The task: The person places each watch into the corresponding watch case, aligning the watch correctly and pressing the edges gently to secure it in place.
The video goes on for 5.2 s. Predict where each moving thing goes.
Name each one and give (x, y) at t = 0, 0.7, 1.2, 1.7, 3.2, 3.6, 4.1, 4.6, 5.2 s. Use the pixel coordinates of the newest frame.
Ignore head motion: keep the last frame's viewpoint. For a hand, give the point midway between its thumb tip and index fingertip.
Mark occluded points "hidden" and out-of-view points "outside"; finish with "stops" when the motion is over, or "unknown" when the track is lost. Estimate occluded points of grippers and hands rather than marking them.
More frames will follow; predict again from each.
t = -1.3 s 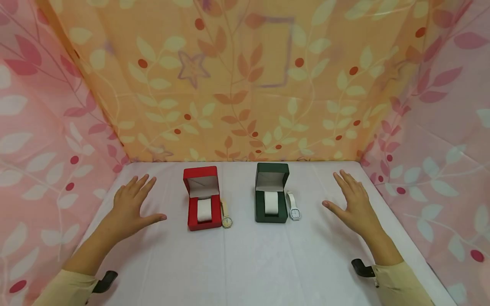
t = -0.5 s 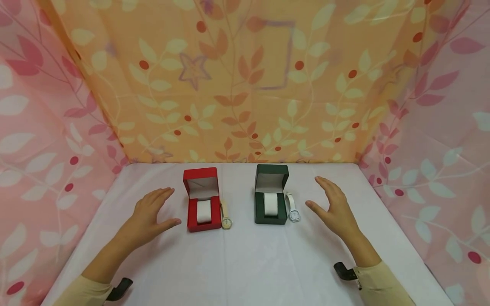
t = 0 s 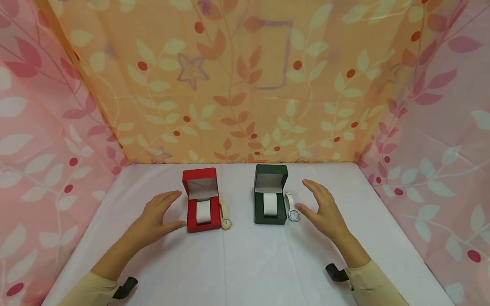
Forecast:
left hand: (181, 210) (191, 209) (194, 209) (196, 209) (201, 214) stops
right hand: (299, 195) (283, 200) (273, 201) (265, 204) (236, 214) (231, 216) (227, 220) (226, 223) (225, 223)

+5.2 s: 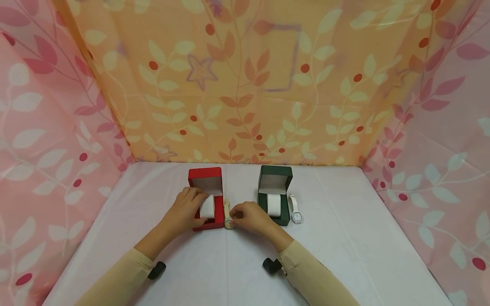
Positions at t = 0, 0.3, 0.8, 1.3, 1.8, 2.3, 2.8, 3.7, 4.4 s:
cream-strapped watch with round gold face: (229, 223) (230, 221) (238, 216) (248, 215) (262, 215) (268, 215) (266, 214) (259, 219) (253, 226)
white watch cushion: (207, 207) (207, 208) (207, 207) (208, 209) (214, 214) (223, 218) (228, 219) (237, 221) (241, 226)
left hand: (206, 209) (205, 209) (203, 208) (205, 211) (212, 216) (220, 220) (224, 221) (233, 225) (237, 228)
right hand: (229, 222) (230, 220) (239, 215) (248, 213) (263, 215) (270, 214) (268, 213) (260, 218) (254, 223)

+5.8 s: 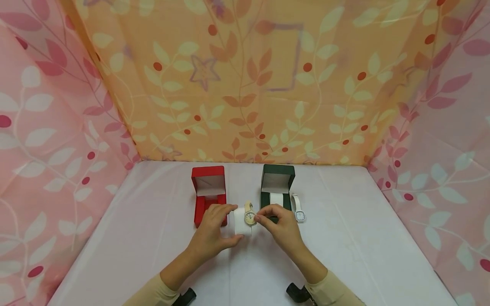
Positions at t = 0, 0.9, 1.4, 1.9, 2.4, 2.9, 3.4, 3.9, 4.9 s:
cream-strapped watch with round gold face: (250, 218) (246, 213) (246, 213) (245, 212) (246, 211) (247, 210) (244, 209) (242, 209) (248, 221)
white watch cushion: (242, 221) (240, 217) (240, 216) (238, 215) (239, 214) (239, 214) (237, 214) (237, 212) (243, 221)
left hand: (239, 224) (237, 219) (237, 219) (236, 217) (236, 217) (236, 218) (233, 218) (233, 216) (236, 223)

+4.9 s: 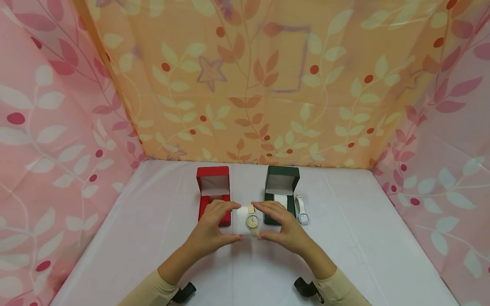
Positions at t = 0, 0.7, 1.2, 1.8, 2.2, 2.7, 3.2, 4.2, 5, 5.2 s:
cream-strapped watch with round gold face: (253, 221) (253, 222) (250, 216) (252, 215) (253, 214) (256, 209) (254, 202) (255, 200) (252, 200) (250, 202)
white watch cushion: (247, 221) (248, 221) (246, 216) (248, 215) (249, 215) (253, 209) (252, 203) stops
left hand: (240, 223) (243, 224) (242, 219) (243, 218) (245, 218) (248, 213) (247, 206) (250, 204) (247, 204) (246, 205)
right hand: (255, 222) (256, 223) (253, 219) (255, 217) (256, 217) (259, 212) (257, 206) (256, 203) (253, 203) (252, 204)

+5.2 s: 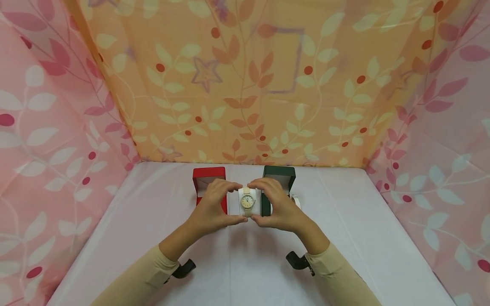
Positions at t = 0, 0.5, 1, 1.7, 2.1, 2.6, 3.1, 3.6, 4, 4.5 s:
cream-strapped watch with round gold face: (247, 201) (245, 200) (245, 201) (245, 200) (244, 199) (243, 200) (241, 203) (237, 204) (233, 203) (226, 202)
white watch cushion: (247, 202) (246, 201) (245, 202) (243, 201) (243, 200) (242, 201) (241, 203) (237, 205) (233, 204) (226, 203)
left hand: (243, 205) (241, 204) (241, 204) (239, 203) (239, 202) (237, 203) (236, 206) (232, 208) (228, 207) (222, 206)
right hand: (249, 204) (248, 203) (244, 203) (242, 201) (242, 200) (243, 196) (246, 198) (244, 205) (239, 204) (231, 204)

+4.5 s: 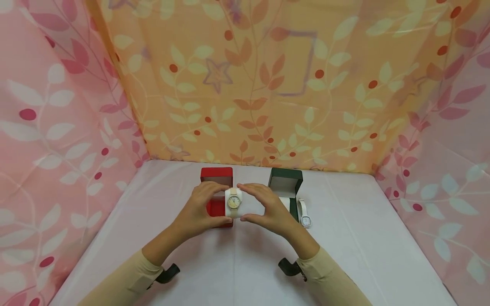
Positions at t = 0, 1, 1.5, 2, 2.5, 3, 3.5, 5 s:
cream-strapped watch with round gold face: (234, 202) (228, 203) (225, 204) (223, 204) (224, 204) (222, 202) (220, 203) (217, 204)
white watch cushion: (234, 203) (228, 205) (226, 205) (224, 205) (224, 205) (223, 204) (221, 204) (218, 206)
left hand: (229, 206) (223, 207) (220, 208) (219, 208) (218, 207) (216, 204) (214, 204) (212, 206)
right hand: (238, 204) (233, 205) (230, 206) (228, 206) (228, 205) (227, 203) (224, 204) (221, 204)

